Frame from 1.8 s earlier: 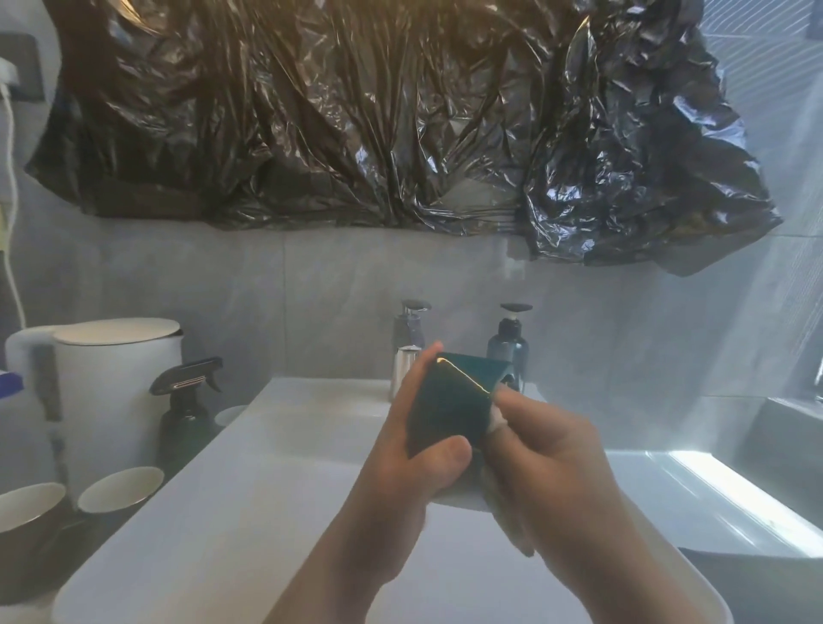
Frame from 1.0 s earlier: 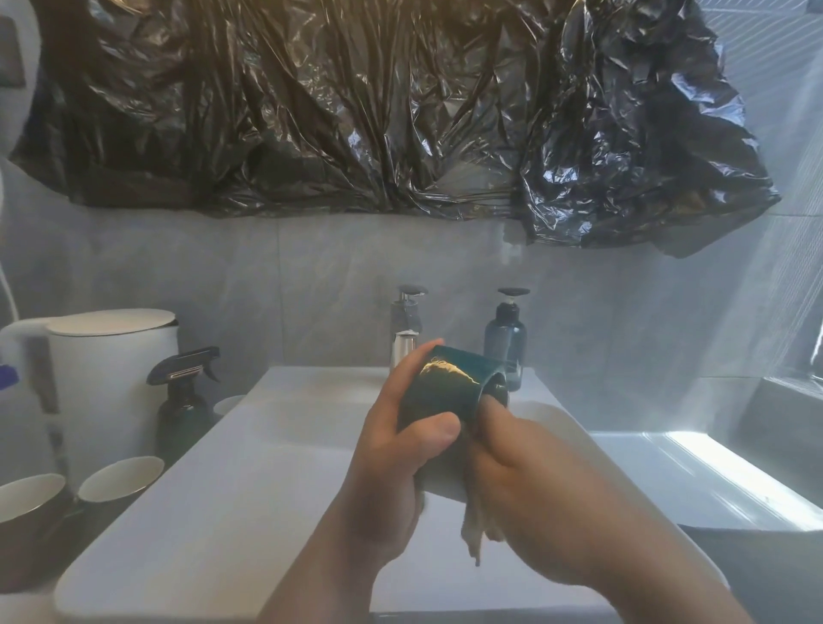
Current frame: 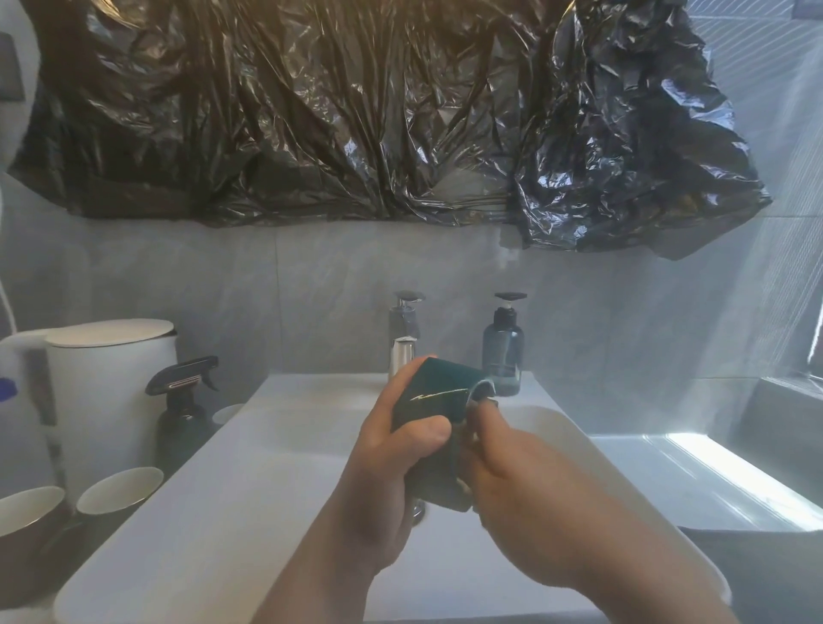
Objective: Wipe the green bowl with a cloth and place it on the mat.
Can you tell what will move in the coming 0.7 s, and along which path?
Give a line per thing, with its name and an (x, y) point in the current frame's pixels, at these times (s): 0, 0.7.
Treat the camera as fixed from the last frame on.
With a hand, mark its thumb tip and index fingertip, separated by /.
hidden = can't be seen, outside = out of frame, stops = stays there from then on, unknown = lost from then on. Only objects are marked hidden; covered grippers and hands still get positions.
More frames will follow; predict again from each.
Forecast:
beige checkered cloth: (467, 463) (472, 410)
right hand: (460, 429)/(469, 444) (445, 434)/(435, 424)

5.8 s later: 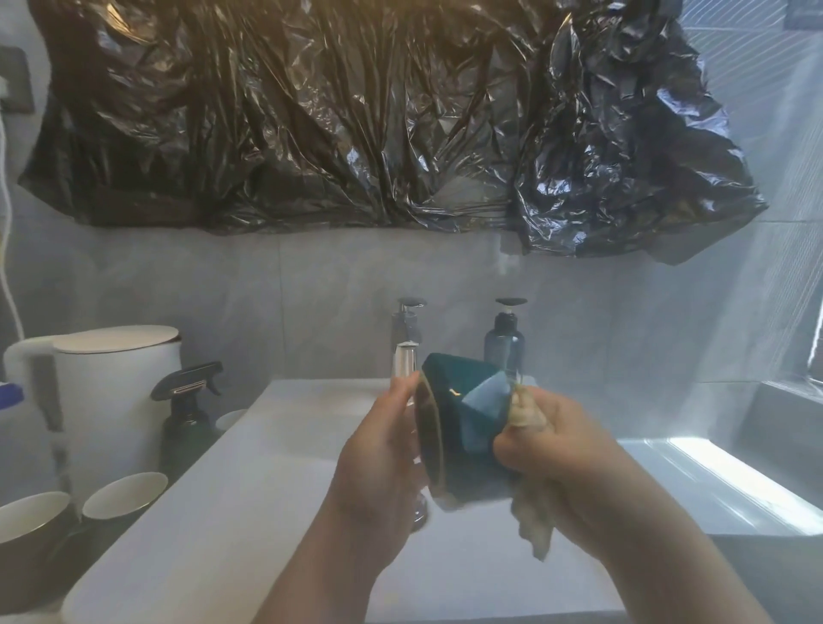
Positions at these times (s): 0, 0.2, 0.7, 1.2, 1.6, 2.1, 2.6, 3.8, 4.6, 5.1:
dark green faceted bowl: (467, 431) (460, 449) (433, 441) (423, 439) (436, 438) (436, 457) (454, 470) (432, 459) (433, 447) (458, 461)
beige checkered cloth: (530, 470) (550, 478) (518, 435) (488, 469) (499, 486) (484, 500) (495, 491) (484, 479) (459, 460) (517, 451)
left hand: (415, 366)/(476, 382) (424, 375)/(488, 401) (438, 426)/(431, 376) (460, 430)/(435, 381) (469, 464)/(447, 401) (417, 394)/(455, 416) (428, 414)/(447, 418) (392, 405)/(412, 402) (403, 388)/(437, 401) (411, 391)/(448, 382)
right hand: (472, 452)/(477, 446) (470, 451)/(470, 449) (520, 376)/(485, 394) (476, 393)/(461, 398) (476, 377)/(448, 420) (455, 389)/(459, 437) (476, 374)/(469, 430) (488, 387)/(442, 417) (477, 393)/(465, 437) (488, 371)/(473, 418)

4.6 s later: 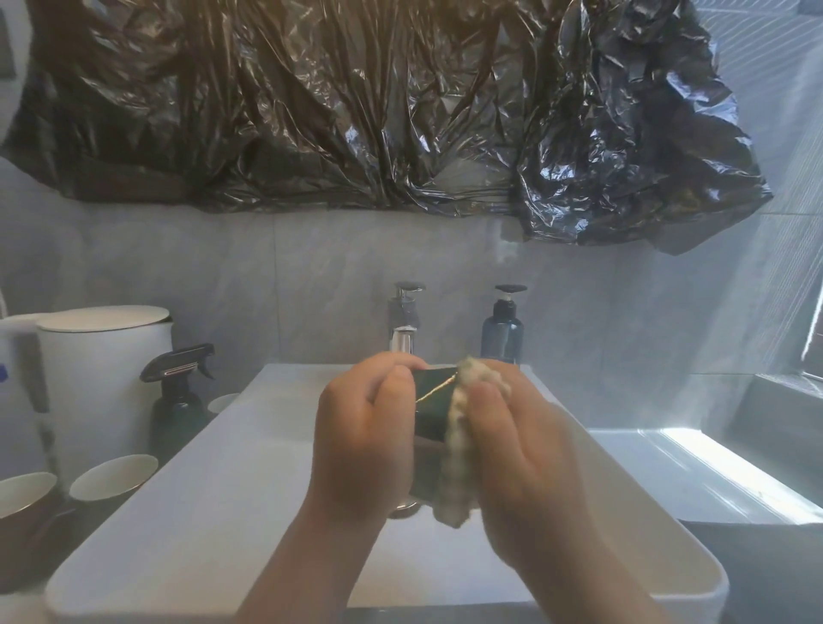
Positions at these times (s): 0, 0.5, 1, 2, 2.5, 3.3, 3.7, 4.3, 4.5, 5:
dark green faceted bowl: (432, 431) (458, 445) (445, 435) (438, 435) (450, 448) (440, 445) (443, 449) (396, 425) (384, 410) (416, 421)
beige checkered cloth: (459, 444) (518, 436) (507, 446) (500, 447) (503, 450) (482, 432) (486, 431) (433, 423) (429, 457) (455, 485)
left hand: (402, 370)/(436, 384) (411, 373)/(448, 364) (405, 366)/(454, 368) (384, 356)/(438, 366) (395, 356)/(447, 375) (405, 357)/(437, 387) (410, 369)/(441, 390) (374, 365)/(400, 367) (372, 356)/(387, 356) (384, 358)/(411, 367)
right hand: (479, 376)/(465, 421) (490, 354)/(474, 402) (507, 363)/(496, 416) (479, 365)/(459, 393) (473, 366)/(472, 413) (491, 373)/(449, 407) (469, 411)/(460, 421) (429, 424)/(420, 354) (439, 377)/(400, 360) (489, 391)/(438, 402)

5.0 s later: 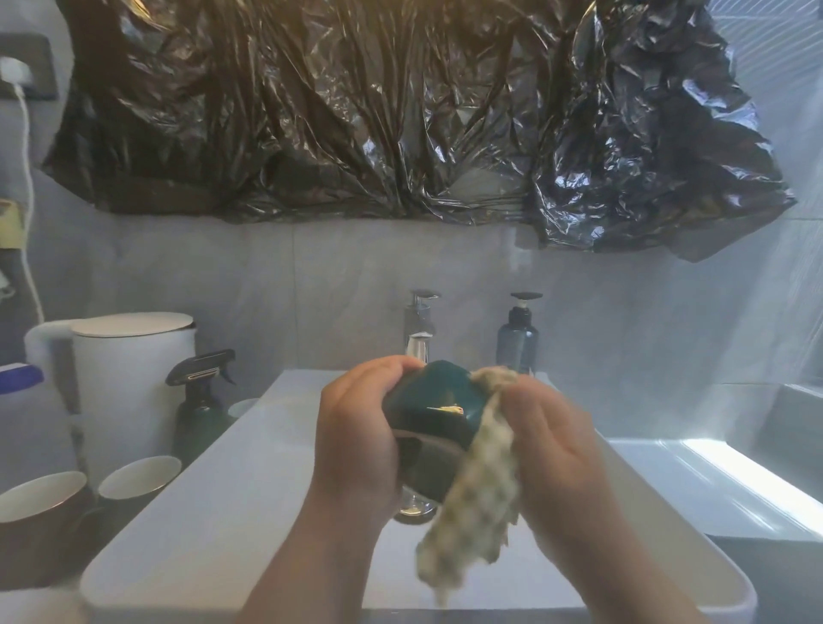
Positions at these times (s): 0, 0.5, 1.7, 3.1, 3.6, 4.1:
dark green faceted bowl: (435, 426) (465, 452) (437, 428) (478, 440) (461, 433) (445, 426)
beige checkered cloth: (475, 489) (518, 482) (486, 452) hidden hidden (479, 431)
left hand: (403, 364)/(430, 372) (435, 357)/(456, 388) (408, 356)/(424, 389) (434, 338)/(469, 374) unknown
right hand: (508, 396)/(456, 407) (500, 371)/(470, 405) (490, 390)/(452, 372) unknown

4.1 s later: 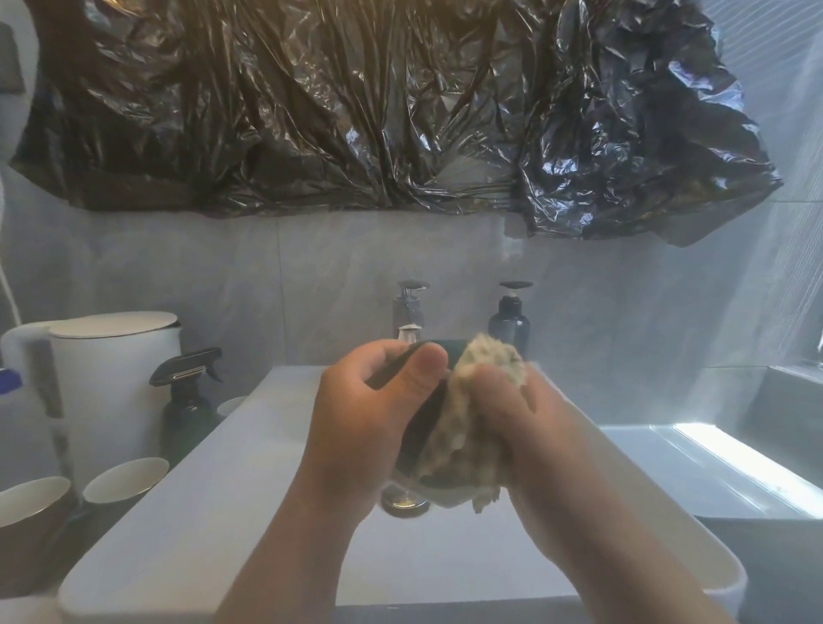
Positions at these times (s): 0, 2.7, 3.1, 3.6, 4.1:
dark green faceted bowl: (431, 418) (422, 414) (438, 415) (440, 393) (413, 392)
beige checkered cloth: (465, 422) (463, 415) (479, 411) (487, 399) (459, 407)
left hand: (448, 346)/(447, 359) (414, 328)/(438, 354) (424, 332)/(439, 352) (393, 341)/(448, 356) (374, 340)/(421, 335)
right hand: (454, 379)/(444, 382) (464, 371)/(435, 361) (470, 359)/(442, 372) (514, 332)/(443, 365) (465, 362)/(436, 373)

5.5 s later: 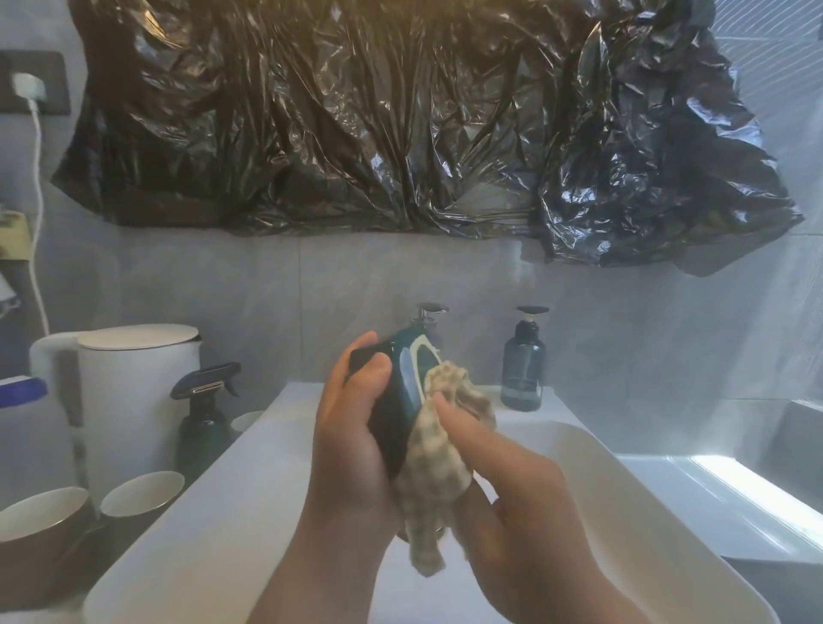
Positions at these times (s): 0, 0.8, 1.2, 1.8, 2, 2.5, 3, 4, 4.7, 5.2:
dark green faceted bowl: (399, 392) (436, 412) (430, 415) (483, 411) (455, 423) (410, 432) (269, 387) (329, 398) outside outside
beige checkered cloth: (437, 457) (467, 460) (455, 476) (524, 476) (506, 484) (512, 475) (348, 373) (312, 318) hidden hidden
left hand: (392, 364)/(399, 332) (446, 359)/(450, 368) (413, 349)/(470, 386) (453, 403)/(453, 378) (425, 404)/(429, 393) (377, 428)/(385, 409) (237, 395)/(246, 363) (295, 416)/(308, 395) outside outside
right hand: (437, 453)/(420, 393) (459, 468)/(449, 363) (443, 483)/(446, 387) (522, 395)/(508, 426) (508, 403)/(487, 432) (515, 453)/(491, 450) (356, 380)/(347, 375) (369, 366)/(358, 391) outside outside

